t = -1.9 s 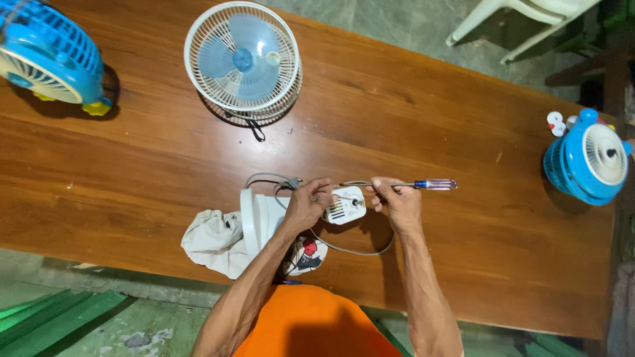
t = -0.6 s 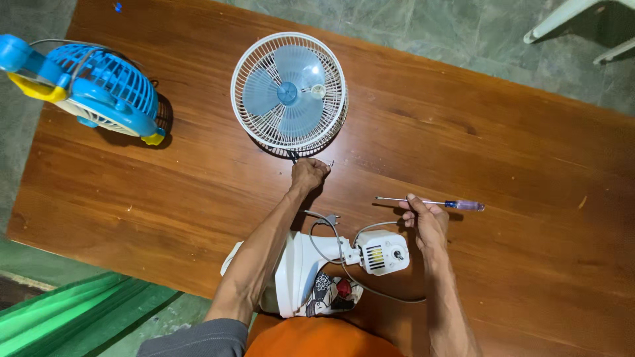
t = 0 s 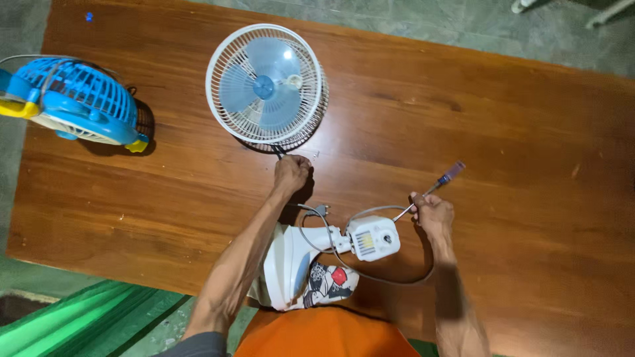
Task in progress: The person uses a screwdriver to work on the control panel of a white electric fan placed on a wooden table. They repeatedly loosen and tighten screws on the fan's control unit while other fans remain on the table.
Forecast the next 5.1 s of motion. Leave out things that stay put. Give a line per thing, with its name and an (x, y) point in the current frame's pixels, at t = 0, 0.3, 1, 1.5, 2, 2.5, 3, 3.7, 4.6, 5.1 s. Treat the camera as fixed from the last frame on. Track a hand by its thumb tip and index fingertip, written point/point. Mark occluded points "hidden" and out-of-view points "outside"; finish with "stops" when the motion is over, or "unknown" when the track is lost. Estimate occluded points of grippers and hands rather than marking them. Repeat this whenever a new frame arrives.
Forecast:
screwdriver with purple-blue handle: (430, 191) (423, 209) (416, 214) (416, 224) (407, 227) (402, 225) (382, 222) (385, 253) (420, 203) (417, 191)
white fan body with motor housing and cord: (332, 241) (332, 241) (331, 239) (330, 240) (330, 232) (329, 229) (326, 230) (329, 227) stops
left hand: (304, 162)/(307, 166) (362, 218)/(338, 192) (368, 260)/(366, 213) (366, 249)/(353, 210) (361, 220)/(349, 208) (359, 212)/(353, 208) (344, 189)/(339, 198) (350, 204)/(331, 195) (363, 215)/(344, 195) (363, 215)/(346, 195)
right hand: (415, 194)/(414, 208) (412, 216)/(419, 228) (406, 224)/(412, 228) (407, 229)/(408, 233) (403, 231)/(405, 226) (403, 219)/(401, 205) (382, 229)/(378, 223) (383, 248)/(379, 227) (412, 196)/(398, 191) (403, 190)/(392, 194)

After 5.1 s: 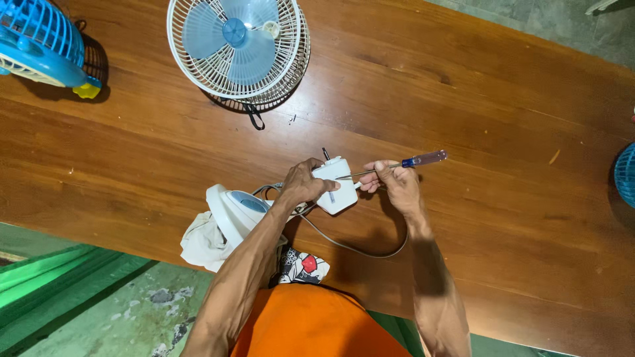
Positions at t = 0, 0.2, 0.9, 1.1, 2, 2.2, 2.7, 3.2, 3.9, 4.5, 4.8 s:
screwdriver with purple-blue handle: (394, 166) (393, 161) (391, 158) (395, 160) (394, 155) (394, 156) (389, 151) (381, 144) (364, 156) (336, 157) (376, 164)
left hand: (335, 187)/(321, 165) (335, 189)/(320, 166) (334, 188)/(321, 165) (334, 189)/(321, 166) (333, 188)/(321, 165) (333, 188)/(321, 165) (333, 185)/(320, 166) (328, 182)/(319, 167) (327, 185)/(318, 173) stops
right hand: (380, 163)/(368, 167) (380, 159)/(368, 165) (360, 171)/(357, 171) (359, 169)/(354, 170) (360, 166)/(354, 169) (360, 166)/(354, 169) (355, 166)/(351, 169) (350, 163)/(348, 167) (344, 171)/(343, 174) (339, 172)/(342, 179) (348, 173)/(343, 173)

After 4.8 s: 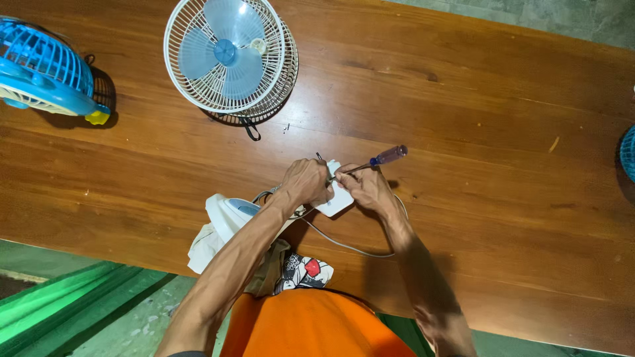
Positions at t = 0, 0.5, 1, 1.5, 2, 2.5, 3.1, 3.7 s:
screwdriver with purple-blue handle: (369, 165) (376, 207) (372, 222) (359, 232) (367, 185) (380, 180) (330, 247) (321, 246)
left hand: (325, 187)/(316, 179) (328, 188)/(316, 178) (324, 187)/(314, 177) (325, 187)/(313, 174) (326, 186)/(314, 176) (308, 199)/(299, 176) (304, 198)/(304, 175) (305, 201)/(306, 181)
right hand: (341, 175)/(338, 176) (342, 189)/(341, 179) (343, 198)/(343, 189) (338, 200)/(339, 191) (347, 184)/(346, 188) (348, 184)/(347, 182) (312, 212)/(314, 203) (310, 209)/(310, 199)

